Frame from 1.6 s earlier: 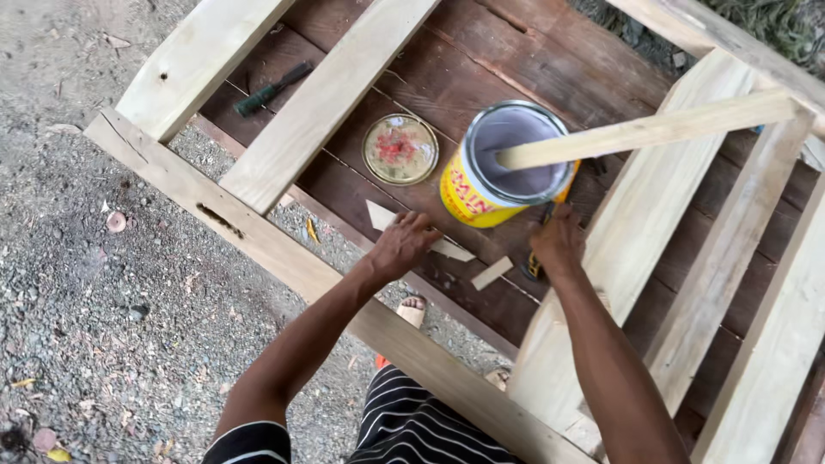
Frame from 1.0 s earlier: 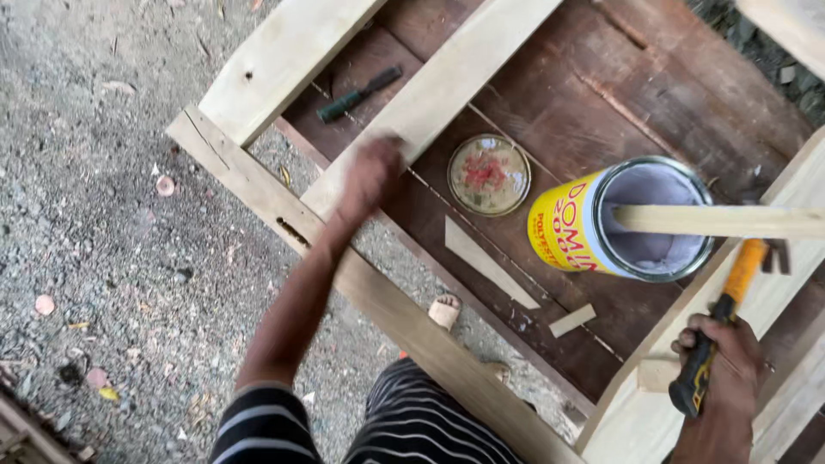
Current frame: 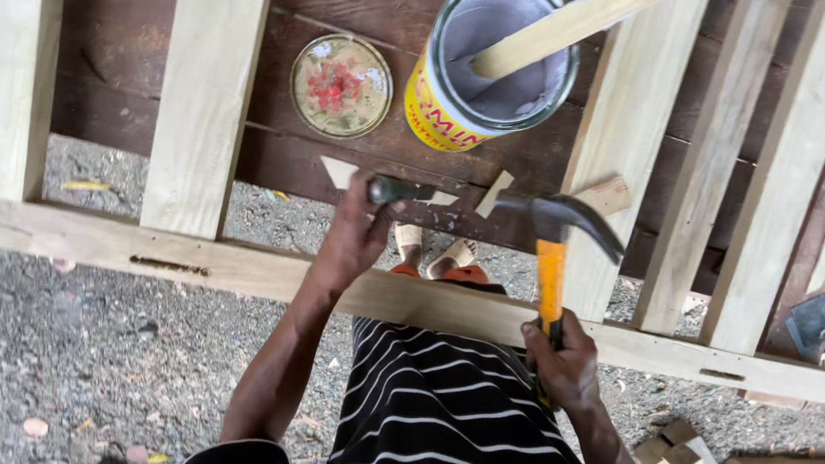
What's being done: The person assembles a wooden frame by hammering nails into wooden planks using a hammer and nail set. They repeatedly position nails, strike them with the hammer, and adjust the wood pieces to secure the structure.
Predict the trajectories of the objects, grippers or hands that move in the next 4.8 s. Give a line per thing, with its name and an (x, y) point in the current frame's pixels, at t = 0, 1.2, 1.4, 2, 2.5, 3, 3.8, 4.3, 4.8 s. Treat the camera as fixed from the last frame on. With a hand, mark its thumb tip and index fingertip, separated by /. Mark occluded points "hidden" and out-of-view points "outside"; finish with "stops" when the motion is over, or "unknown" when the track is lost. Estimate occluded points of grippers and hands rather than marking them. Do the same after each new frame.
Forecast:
claw hammer with orange and black handle: (550, 290) (541, 300) (551, 312) (541, 289) (560, 310) (563, 284) (551, 281) (549, 281) (555, 308)
green-handled chisel: (391, 191) (459, 208) (468, 211) (456, 207) (455, 223) (425, 185) (427, 195) (431, 197) (444, 198)
left hand: (401, 203)/(387, 170) (458, 217)/(463, 187) (450, 213)/(460, 194) (446, 215)/(450, 194) (444, 230)/(452, 207) (434, 201)/(435, 195) (437, 208)/(448, 192) stops
right hand: (530, 329)/(533, 328) (534, 341)/(544, 327) (546, 351)/(559, 323) (553, 342)/(561, 300) (570, 348)/(574, 326) (551, 310)/(545, 316) (540, 308)/(534, 307) (537, 309)/(533, 307) (549, 344)/(558, 317)

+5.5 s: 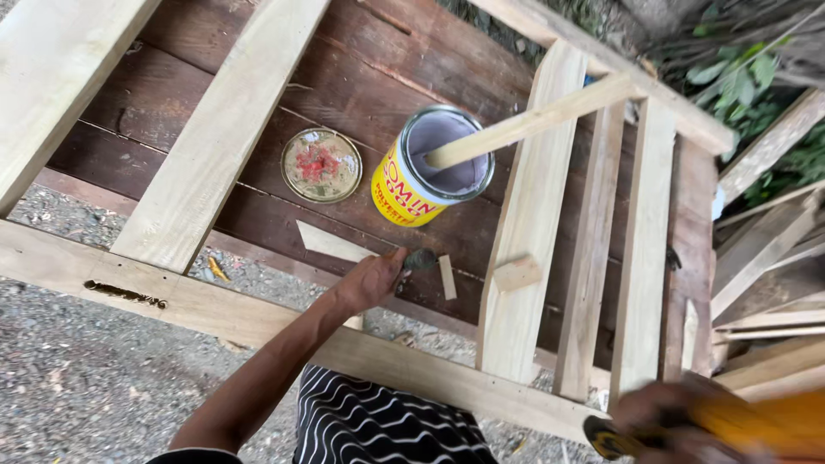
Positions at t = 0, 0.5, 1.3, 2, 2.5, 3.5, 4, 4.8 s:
claw hammer with orange and black handle: (748, 425) (546, 334) (467, 303) (486, 290) stops
green-handled chisel: (415, 262) (412, 256) (342, 227) (357, 254) (377, 315) (387, 320) (397, 290) (369, 318)
thin tapered wood piece: (348, 249) (348, 249) (348, 249) (349, 254) (397, 277) (420, 316) (420, 271) (405, 310)
left hand: (400, 269)/(401, 259) (398, 270)/(400, 257) (342, 251)/(342, 247) (349, 246)/(350, 241) (363, 299)/(372, 285) (364, 309)/(391, 293) (391, 306)/(398, 286) (374, 315)/(382, 300)
right hand: (604, 403)/(596, 379) (530, 345)/(529, 337) (475, 327)/(488, 308) (421, 288)/(432, 265) (427, 285)/(430, 272) (450, 336)/(446, 325) (446, 273)/(459, 291) (434, 322)/(430, 307)

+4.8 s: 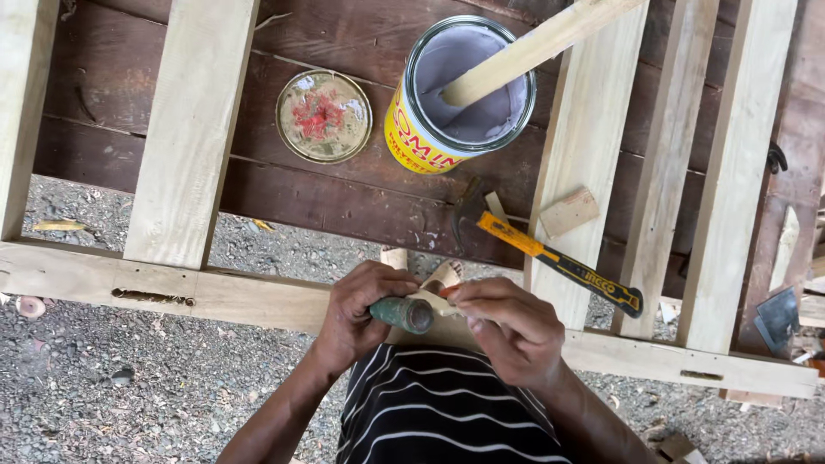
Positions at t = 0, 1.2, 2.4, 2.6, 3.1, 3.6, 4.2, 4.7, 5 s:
green-handled chisel: (397, 312) (412, 304) (334, 239) (300, 211) (317, 202) (311, 234) (608, 377) (608, 351) (617, 350)
thin tapered wood piece: (436, 302) (440, 269) (394, 250) (380, 239) (375, 222) (492, 290) (631, 372) (634, 345) (627, 347)
left hand: (403, 305)/(408, 293) (446, 297)/(432, 282) (374, 243)/(368, 237) (334, 220)/(326, 211) (328, 215)/(318, 213) (349, 267)/(343, 252) (592, 377)/(612, 365) (617, 353)/(609, 337) (622, 362)/(614, 333)
right hand: (469, 315)/(463, 303) (470, 270)/(481, 258) (432, 274)/(434, 264) (414, 263)/(415, 251) (417, 259)/(400, 224) (457, 290)/(447, 262) (660, 369)/(661, 371) (691, 349)/(684, 345) (683, 354)/(672, 349)

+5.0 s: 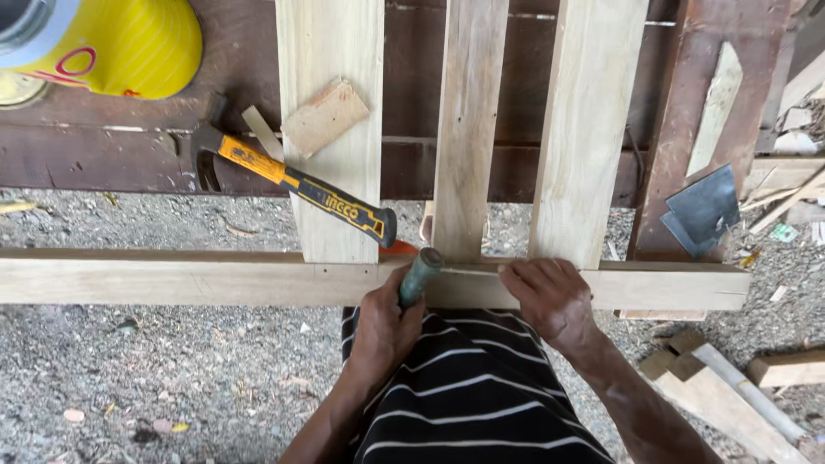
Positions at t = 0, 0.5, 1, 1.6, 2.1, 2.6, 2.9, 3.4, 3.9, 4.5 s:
green-handled chisel: (415, 282) (427, 263) (422, 270) (422, 264) (440, 263) (504, 197) (514, 180) (504, 186) stops
thin tapered wood piece: (474, 271) (471, 274) (471, 283) (491, 285) (506, 278) (524, 271) stops
left hand: (419, 295)/(415, 262) (420, 278)/(424, 254) (436, 277)/(425, 257) (435, 271)/(424, 252) (444, 277)/(433, 250) (512, 230)/(507, 191) (524, 212)/(508, 173) (513, 219)/(493, 181) (507, 216)/(489, 179) (515, 196)/(488, 166)
right hand: (522, 275)/(508, 271) (513, 273)/(501, 267) (507, 285)/(508, 269) (540, 238)/(538, 227) (458, 237)/(445, 215) (517, 168)/(513, 150) (521, 139)/(521, 128) (509, 148)/(508, 136) (502, 147)/(504, 133) (502, 146)/(501, 131)

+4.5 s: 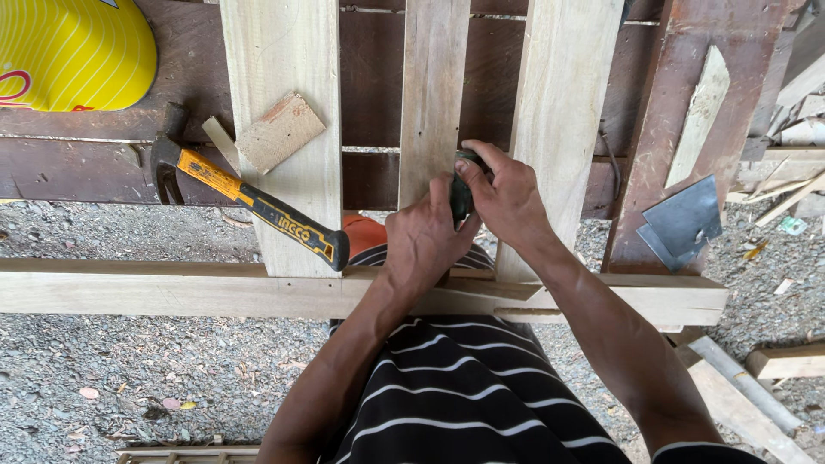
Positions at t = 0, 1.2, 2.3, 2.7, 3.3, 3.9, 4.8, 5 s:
claw hammer with orange and black handle: (235, 188) (235, 188) (360, 155) (645, 107) (729, 44) (604, 107) (594, 134) (594, 134)
green-handled chisel: (462, 200) (465, 182) (468, 182) (469, 181) (474, 163) (471, 176) (404, 287) (412, 297)
left hand: (476, 212)/(448, 181) (475, 202)/(445, 147) (471, 202)/(460, 171) (467, 201)/(452, 170) (477, 190)/(466, 184) (473, 202)/(461, 188) (400, 300)/(398, 276) (398, 293)/(399, 279)
right hand: (459, 162)/(462, 143) (473, 154)/(471, 145) (432, 278)/(413, 214) (639, 150)/(669, 129) (676, 108)/(700, 98) (612, 151)/(628, 118) (508, 302)/(510, 253) (504, 310)/(492, 291)

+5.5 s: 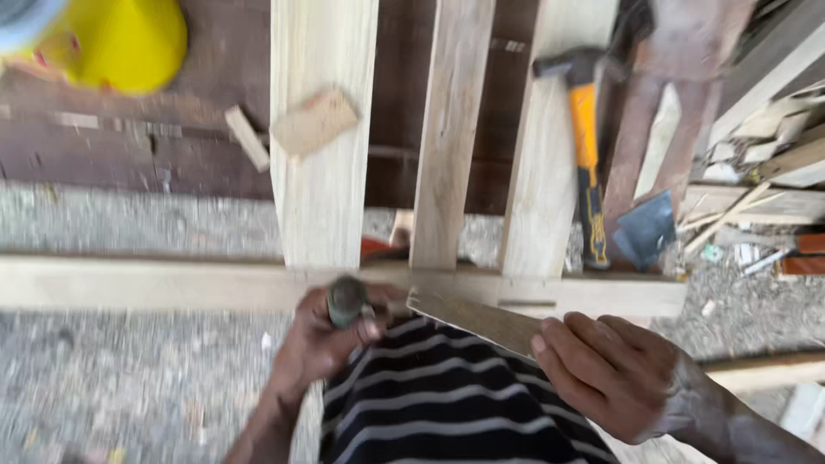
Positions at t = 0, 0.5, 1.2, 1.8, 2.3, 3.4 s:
claw hammer with orange and black handle: (586, 152) (586, 152) (595, 170) (422, 332) (272, 321) (108, 361)
green-handled chisel: (348, 304) (345, 274) (38, 187) outside outside outside
thin tapered wood piece: (483, 322) (464, 304) (170, 193) (68, 165) outside outside
left hand: (385, 326)/(388, 303) (392, 299)/(395, 275) (81, 193)/(81, 183) (9, 140)/(11, 136) outside outside
right hand: (553, 371)/(541, 350) (530, 329)/(511, 326) (561, 193)/(592, 179) (416, 314)/(427, 300) (284, 356)/(287, 344) (119, 372)/(139, 363)

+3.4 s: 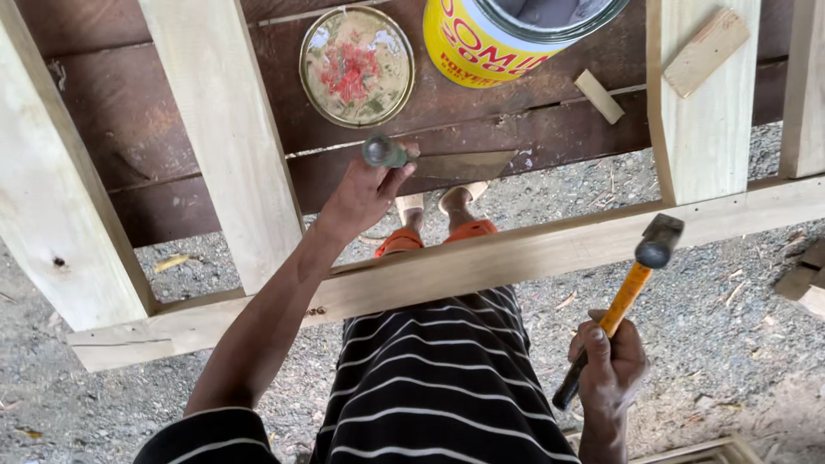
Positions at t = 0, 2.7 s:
claw hammer with orange and black handle: (619, 309) (591, 264)
left hand: (413, 167)/(410, 153) (453, 150)/(453, 139)
right hand: (596, 322)/(593, 314) (563, 280)/(565, 280)

